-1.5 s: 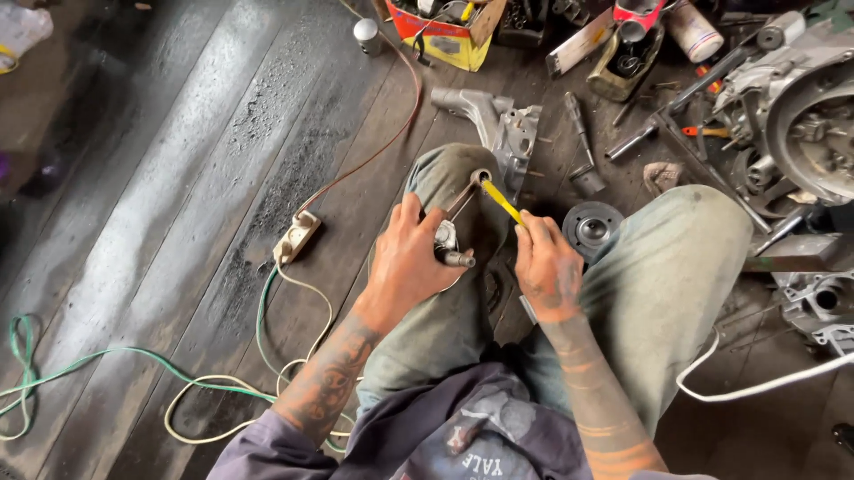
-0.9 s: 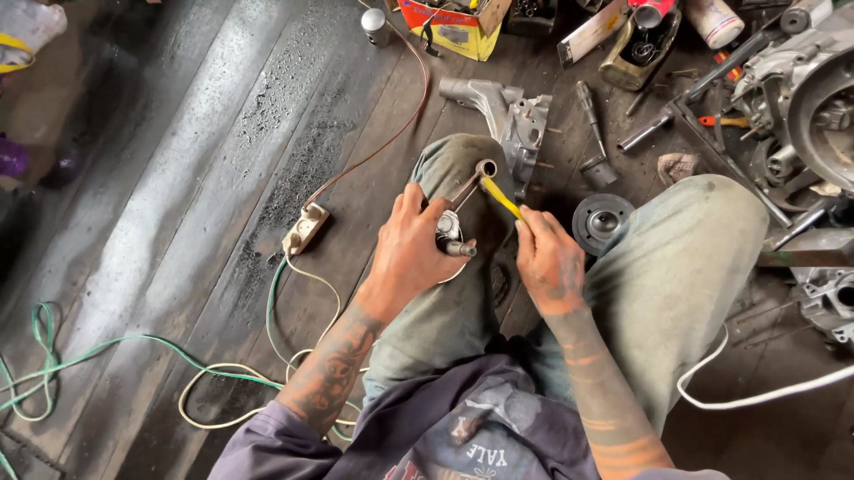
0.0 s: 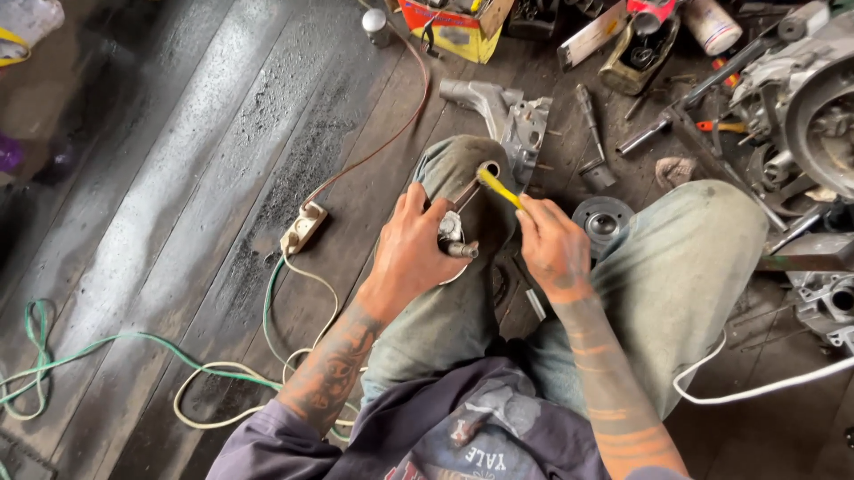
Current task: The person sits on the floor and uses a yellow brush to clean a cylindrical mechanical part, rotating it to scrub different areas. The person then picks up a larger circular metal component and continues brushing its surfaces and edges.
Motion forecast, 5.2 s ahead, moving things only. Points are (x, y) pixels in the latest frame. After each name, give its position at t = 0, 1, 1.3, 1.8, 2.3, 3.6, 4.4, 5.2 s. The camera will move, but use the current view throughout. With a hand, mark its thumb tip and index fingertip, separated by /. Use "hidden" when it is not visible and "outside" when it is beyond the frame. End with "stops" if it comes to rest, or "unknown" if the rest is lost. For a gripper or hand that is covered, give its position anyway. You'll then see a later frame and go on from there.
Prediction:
yellow wire brush: (510, 196) (507, 192) (499, 200) (503, 196) (498, 195) (533, 203) (520, 203) (491, 195)
left hand: (469, 256)/(448, 213) (470, 250)/(448, 211) (472, 252)/(448, 211) (467, 252)/(447, 210) (467, 250)/(417, 196) (461, 249)/(441, 208) stops
right hand: (521, 211)/(519, 198) (517, 206)/(517, 196) (508, 215)/(509, 203) (512, 209)/(512, 203) (511, 212)/(507, 206) (538, 221)/(541, 214) (527, 215)/(528, 210) (499, 207)/(499, 206)

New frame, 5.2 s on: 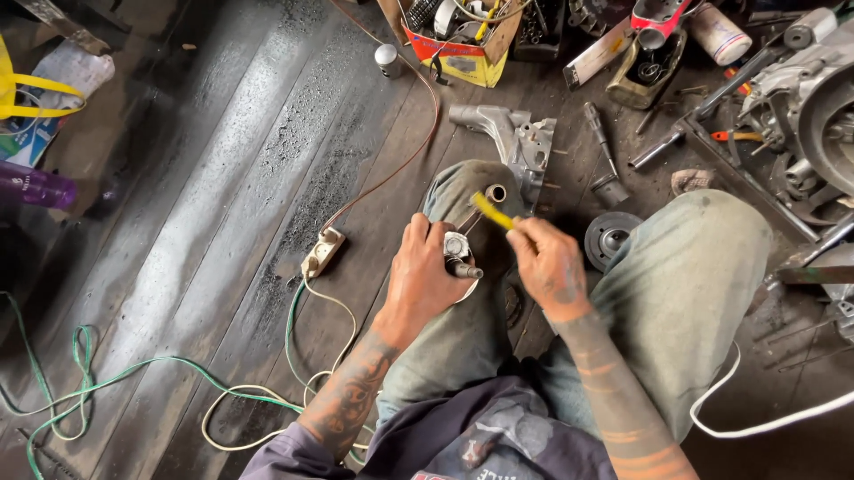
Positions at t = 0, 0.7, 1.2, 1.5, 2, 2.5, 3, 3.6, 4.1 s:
yellow wire brush: (502, 219) (485, 242) (514, 212) (539, 223) (549, 224) (531, 229) (529, 247) (532, 196) (587, 287)
metal crankshaft with connecting rod: (456, 252) (453, 251) (451, 254) (453, 253) (459, 256) (474, 237) (452, 286) (489, 355) (499, 350)
left hand: (471, 271)/(450, 235) (467, 269)/(448, 232) (473, 274)/(431, 205) (470, 274)/(445, 215) (473, 273)/(454, 234) (491, 242)/(470, 210) (438, 254)/(465, 227) (488, 299)/(539, 304) (500, 303)/(543, 307)
right hand: (510, 231)/(510, 229) (496, 257)/(495, 256) (521, 224)/(525, 221) (543, 238)/(550, 233) (550, 239)/(556, 232) (508, 250)/(519, 244) (493, 270)/(501, 231) (523, 218)/(541, 248) (604, 296)/(592, 289)

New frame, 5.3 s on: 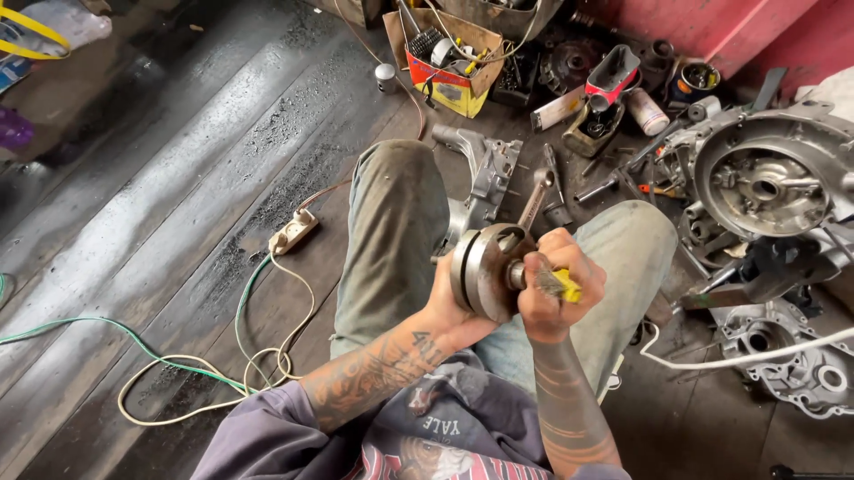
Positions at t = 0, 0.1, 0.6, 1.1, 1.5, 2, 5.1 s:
yellow wire brush: (563, 284) (586, 283) (660, 299) (580, 212) outside (632, 86) (678, 59)
metal crankshaft with connecting rod: (491, 271) (502, 274) (537, 280) (538, 232) (560, 130) (528, 90) (440, 88)
left hand: (490, 233)/(521, 252) (480, 228)/(521, 237) (495, 276)/(517, 253) (541, 258)/(540, 245) (543, 198)/(548, 176) (538, 141)/(544, 102) (446, 119)/(434, 112)
right hand: (525, 249)/(536, 275) (550, 247)/(554, 281) (595, 247)/(604, 291) (525, 194)/(578, 225) outside (642, 88)/(638, 89) (691, 78)/(674, 103)

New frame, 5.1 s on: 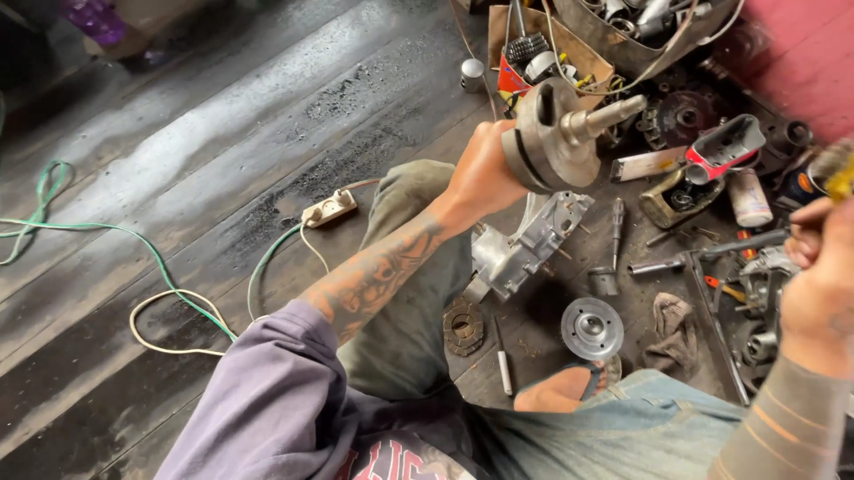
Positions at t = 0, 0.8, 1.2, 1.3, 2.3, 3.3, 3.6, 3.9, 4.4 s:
yellow wire brush: (838, 184) (838, 277) (803, 322) (757, 342) (647, 261) (608, 276) (800, 404) outside (727, 196)
metal crankshaft with connecting rod: (555, 135) (641, 167) (646, 179) (649, 182) (656, 194) (673, 215) (666, 228) (621, 193) (565, 174)
left hand: (547, 171)/(537, 157) (606, 183)/(617, 151) (605, 187)/(605, 168) (603, 194)/(608, 171) (609, 206)/(611, 188) (616, 212)/(611, 204) (617, 222)/(614, 209) (596, 214)/(598, 193) (580, 198)/(585, 178)
right hand: (843, 211)/(808, 229) outside (780, 358)/(821, 276) (736, 383)/(779, 321) (642, 312)/(646, 267) (604, 357)/(606, 300) (815, 444)/(783, 387) outside (744, 183)/(754, 220)

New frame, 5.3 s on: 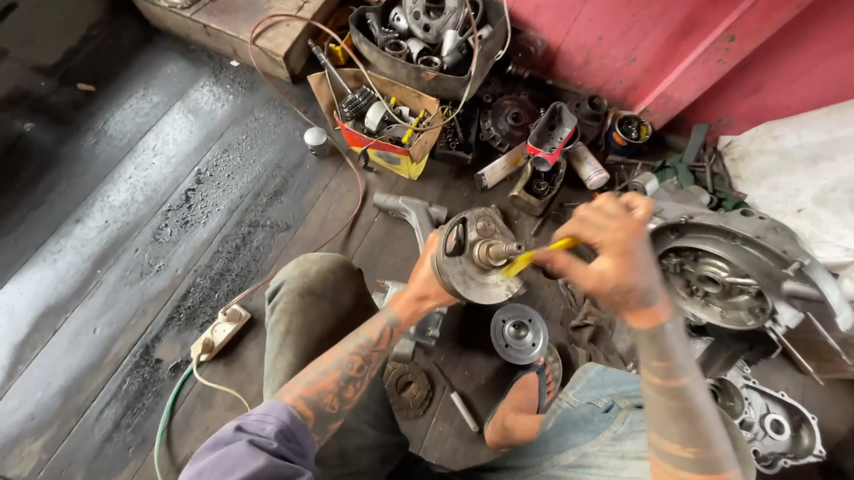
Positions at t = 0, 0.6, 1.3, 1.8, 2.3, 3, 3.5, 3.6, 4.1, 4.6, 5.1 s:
yellow wire brush: (550, 249) (555, 252) (605, 240) (597, 260) (577, 262) (536, 266) (542, 256) (559, 237) (536, 259) (560, 217) (546, 230)
metal crankshaft with connecting rod: (479, 256) (499, 288) (526, 296) (527, 310) (526, 335) (491, 305) (491, 304) (489, 301) (485, 302) (479, 297) (463, 281)
left hand: (495, 268)/(500, 228) (482, 305)/(477, 282) (503, 306)/(511, 269) (504, 317)/(508, 293) (509, 337)/(500, 318) (487, 321)/(500, 270) (482, 318)/(481, 307) (479, 319)/(479, 308) (472, 323)/(473, 305) (469, 317)/(467, 300) (474, 302)/(476, 245)
right hand: (522, 261)/(553, 250) (546, 251)/(566, 251) (607, 244)/(611, 244) (597, 268)/(607, 262) unknown

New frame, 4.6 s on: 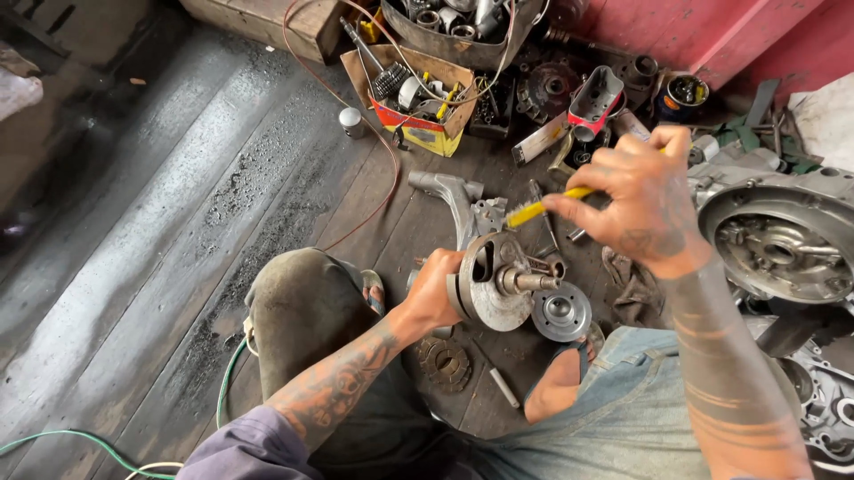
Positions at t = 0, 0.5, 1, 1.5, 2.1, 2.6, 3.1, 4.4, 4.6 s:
yellow wire brush: (571, 195) (557, 209) (524, 252) (558, 199) (511, 236) (509, 227) (521, 206) (521, 203) (559, 167)
metal crankshaft with connecting rod: (494, 280) (474, 264) (455, 254) (444, 237) (444, 228) (449, 215) (450, 213) (441, 207) (442, 209)
left hand: (484, 300)/(482, 283) (486, 286)/(486, 227) (478, 272)/(475, 219) (476, 262)/(468, 216) (472, 249)/(462, 211) (474, 242)/(463, 212) (469, 236)/(459, 212) (484, 228)/(470, 197) (485, 230)/(469, 198)
right hand: (534, 212)/(566, 205) (532, 212)/(565, 211) (506, 250)/(539, 240) (520, 218)/(558, 204) (485, 237)/(521, 229) (484, 227)/(522, 214) (498, 201)/(533, 199) (493, 199)/(524, 201) (522, 172)/(549, 177)

